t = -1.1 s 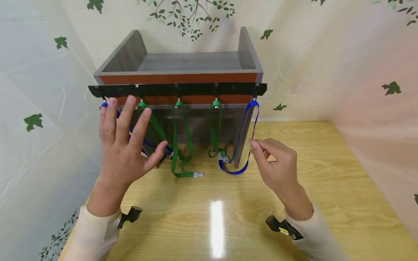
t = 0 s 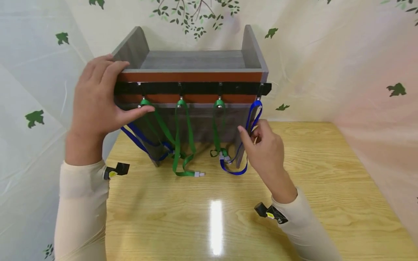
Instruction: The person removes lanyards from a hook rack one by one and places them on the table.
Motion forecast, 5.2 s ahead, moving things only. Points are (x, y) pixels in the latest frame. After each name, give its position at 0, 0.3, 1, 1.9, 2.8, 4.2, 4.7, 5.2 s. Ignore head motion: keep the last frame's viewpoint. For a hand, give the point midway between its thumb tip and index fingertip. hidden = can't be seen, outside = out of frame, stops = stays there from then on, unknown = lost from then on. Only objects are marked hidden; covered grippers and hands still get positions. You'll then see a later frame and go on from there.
blue lanyard: (250, 136) (249, 136) (266, 132) (294, 108) (338, 88) hidden (314, 137) (318, 137)
right hand: (247, 131) (249, 137) (262, 121) (305, 96) (348, 78) unknown

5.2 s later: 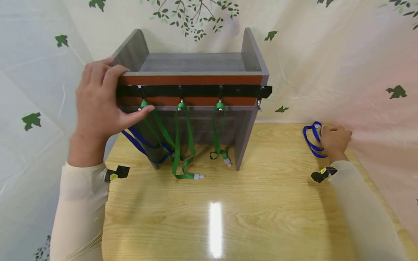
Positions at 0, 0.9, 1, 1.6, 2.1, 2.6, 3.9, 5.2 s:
green lanyard: (217, 133) (217, 133) (217, 133) (217, 133) (217, 133) (217, 133) (213, 136) (230, 142)
right hand: (327, 131) (296, 118) (294, 117) (279, 124) (245, 136) (227, 137) (209, 150) (219, 145)

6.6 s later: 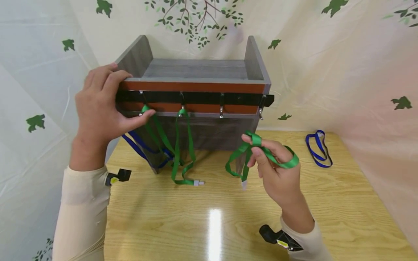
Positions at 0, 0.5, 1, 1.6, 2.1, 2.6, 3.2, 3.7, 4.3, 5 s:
green lanyard: (255, 149) (272, 141) (293, 130) (308, 127) (308, 124) (300, 131) (285, 146) (283, 144) (283, 143) (286, 139)
right hand: (252, 146) (273, 140) (293, 129) (309, 121) (305, 124) (297, 134) (292, 153) (289, 147) (293, 144) (293, 140)

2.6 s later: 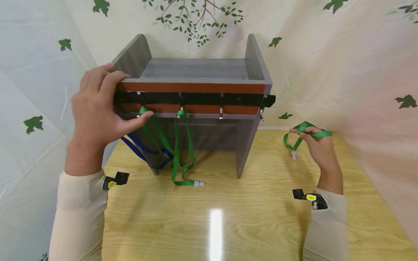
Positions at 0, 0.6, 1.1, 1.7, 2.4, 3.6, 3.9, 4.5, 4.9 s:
green lanyard: (302, 133) (286, 147) (285, 145) (284, 144) (290, 144) stops
right hand: (298, 134) (294, 152) (291, 146) (294, 144) (295, 139) (272, 149) (261, 154) (228, 162) (214, 165)

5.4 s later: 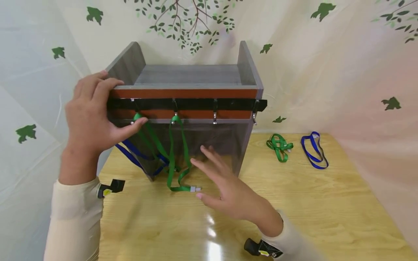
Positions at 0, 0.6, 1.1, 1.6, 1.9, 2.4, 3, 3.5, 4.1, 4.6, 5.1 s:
green lanyard: (180, 154) (180, 154) (175, 152) (176, 149) (182, 148) (185, 155) (209, 181) (224, 180) (231, 164) (248, 160) (281, 160)
right hand: (194, 177) (172, 169) (170, 171) (175, 165) (180, 162) (187, 166) (208, 175) (224, 164) (233, 157) (263, 158) (303, 148)

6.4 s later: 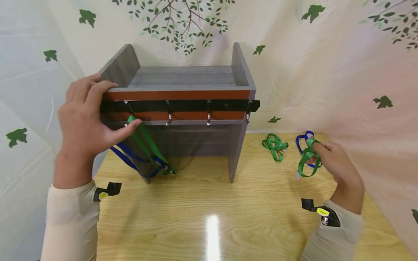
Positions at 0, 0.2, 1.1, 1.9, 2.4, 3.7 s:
green lanyard: (309, 159) (309, 158) (298, 172) (290, 172) (290, 170) (294, 172)
right hand: (311, 150) (313, 149) (297, 163) (293, 169) (295, 166) (297, 153)

